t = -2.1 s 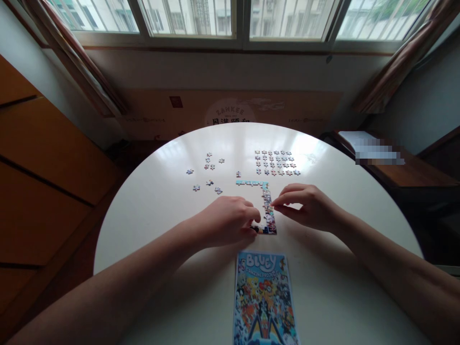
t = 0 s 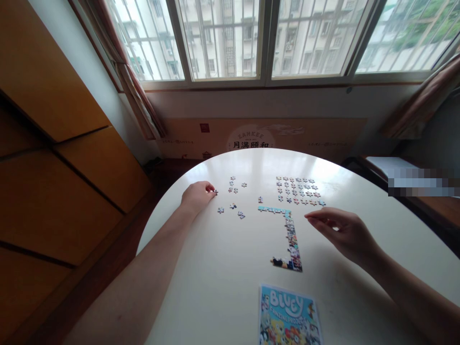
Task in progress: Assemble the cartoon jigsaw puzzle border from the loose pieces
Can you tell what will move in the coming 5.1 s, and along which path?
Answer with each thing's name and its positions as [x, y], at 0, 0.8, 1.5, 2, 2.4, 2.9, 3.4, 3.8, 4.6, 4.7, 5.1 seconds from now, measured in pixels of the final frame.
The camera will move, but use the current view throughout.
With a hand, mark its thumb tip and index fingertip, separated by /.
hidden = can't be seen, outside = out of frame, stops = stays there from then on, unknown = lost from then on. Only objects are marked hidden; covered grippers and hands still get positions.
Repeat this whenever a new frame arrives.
blue jigsaw piece: [215, 193] [263, 249] [250, 253] stops
navy and cream jigsaw edge piece: [233, 206] [233, 206] [233, 206] [233, 206] [233, 206] [233, 206] [233, 206] [234, 205] [251, 217] [262, 240] [270, 257]
left hand: [215, 193]/[214, 193] [261, 245]/[263, 248] [238, 206]/[236, 209] [223, 192]/[226, 192] [218, 191]/[223, 190] [217, 203]/[218, 206] [231, 207]/[233, 208] [231, 201]/[232, 200] [250, 218]/[251, 217] [259, 236]/[261, 236] [267, 253]/[271, 256]
right hand: [310, 221]/[305, 220] [308, 225]/[303, 225] [307, 227]/[301, 227] [306, 226]/[300, 226] [307, 225]/[302, 225] [307, 226]/[302, 225] [306, 226]/[301, 226] [308, 224]/[304, 224] [306, 226]/[302, 226] [305, 229]/[300, 230] [298, 251]/[291, 253]

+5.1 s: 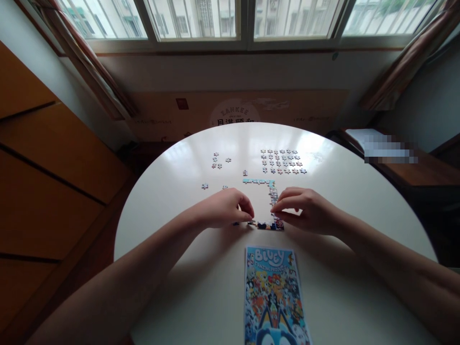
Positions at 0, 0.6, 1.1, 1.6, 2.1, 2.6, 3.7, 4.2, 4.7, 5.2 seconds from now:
left hand: [249, 220]/[253, 223] [250, 219]/[255, 220] [251, 221]/[255, 221] [251, 220]/[255, 222] [252, 221]/[256, 223] [255, 217]/[256, 219] [261, 223]/[253, 221] [259, 207]/[248, 210] [230, 204]/[211, 207] [234, 221]/[208, 230]
right hand: [278, 214]/[272, 217] [273, 230]/[267, 231] [273, 231]/[268, 232] [272, 230]/[266, 231] [272, 230]/[267, 231] [275, 220]/[269, 220] [278, 230]/[273, 232] [284, 211]/[279, 213] [284, 202]/[279, 201] [285, 194]/[280, 195]

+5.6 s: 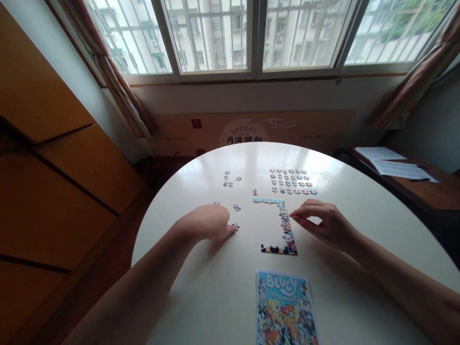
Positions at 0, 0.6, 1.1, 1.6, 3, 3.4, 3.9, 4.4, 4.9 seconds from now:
blue jigsaw piece: [235, 227] [228, 202] stops
left hand: [236, 228]/[220, 235] [230, 183]/[224, 198] [213, 181]/[217, 180] [197, 177]/[203, 175] [214, 188]/[218, 187] [215, 185]/[220, 183] [218, 180]/[217, 179] [221, 170]/[222, 170] [219, 172]/[225, 171]
right hand: [296, 218]/[291, 220] [300, 218]/[296, 219] [302, 211]/[298, 213] [303, 209]/[300, 209] [300, 212]/[294, 212] [299, 212]/[293, 213] [298, 208]/[293, 210] stops

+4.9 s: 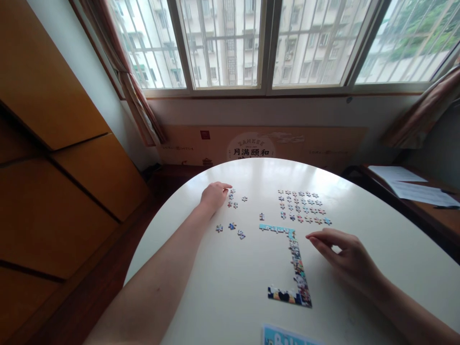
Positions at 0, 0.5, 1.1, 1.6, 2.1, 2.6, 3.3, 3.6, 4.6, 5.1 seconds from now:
blue and white patterned jigsaw piece: [233, 191] [230, 190] [230, 191] [227, 191] [228, 192] [224, 191] [258, 209] [266, 273] [268, 291] [270, 290]
left hand: [226, 189]/[231, 189] [224, 189]/[230, 188] [227, 190]/[228, 190] [226, 190]/[231, 191] [227, 190]/[225, 189] [223, 192]/[221, 188] [256, 208]/[256, 207] [265, 268]/[264, 266] [266, 283]/[268, 283] [268, 283]/[269, 282]
right hand: [312, 241]/[307, 243] [313, 240]/[307, 242] [312, 241]/[307, 243] [313, 242]/[306, 243] [315, 241]/[309, 243] [315, 243]/[309, 244] [314, 245]/[308, 246] [312, 247]/[306, 248] [308, 257]/[301, 257] [296, 293]/[284, 290]

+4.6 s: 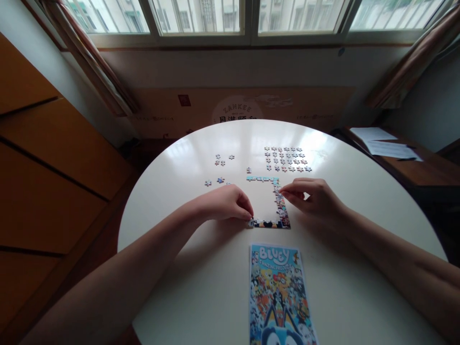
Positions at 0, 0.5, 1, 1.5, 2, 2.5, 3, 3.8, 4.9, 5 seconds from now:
blue and white patterned jigsaw piece: [251, 223] [252, 221] [255, 222] [254, 219] [254, 219] [254, 221] [252, 219] [213, 196] [211, 201] [211, 201]
left hand: [249, 219]/[252, 220] [251, 219]/[253, 219] [252, 221]/[255, 220] [252, 221]/[255, 220] [251, 220]/[253, 219] [251, 220]/[255, 220] [250, 218]/[253, 217] [211, 195]/[213, 194] [201, 159]/[206, 159] [202, 162]/[207, 161]
right hand: [285, 194]/[280, 196] [274, 221]/[265, 220] [274, 230]/[265, 228] [274, 230]/[266, 230] [275, 228]/[267, 227] [274, 227]/[268, 226] [278, 216]/[272, 217] [292, 193]/[285, 192] stops

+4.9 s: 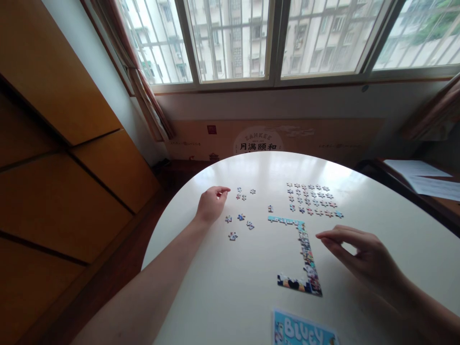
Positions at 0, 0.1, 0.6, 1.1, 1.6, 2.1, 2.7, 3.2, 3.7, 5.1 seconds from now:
small dark jigsaw corner piece: [270, 208] [270, 208] [270, 208] [270, 208] [270, 208] [270, 208] [270, 208] [270, 208] [269, 208] [276, 273]
left hand: [226, 192]/[230, 191] [227, 194]/[231, 192] [227, 198]/[235, 195] [224, 199]/[237, 198] [224, 199]/[237, 199] [223, 197]/[233, 195] [219, 197]/[228, 196] [257, 206]/[259, 206] [266, 210]/[264, 201] [271, 271]/[269, 271]
right hand: [325, 243]/[317, 241] [325, 242]/[317, 240] [324, 242]/[315, 240] [324, 240]/[316, 239] [323, 241]/[315, 239] [323, 240]/[315, 239] [324, 240]/[316, 239] [318, 248]/[309, 247] [325, 243]/[315, 243] [307, 279]/[301, 280]

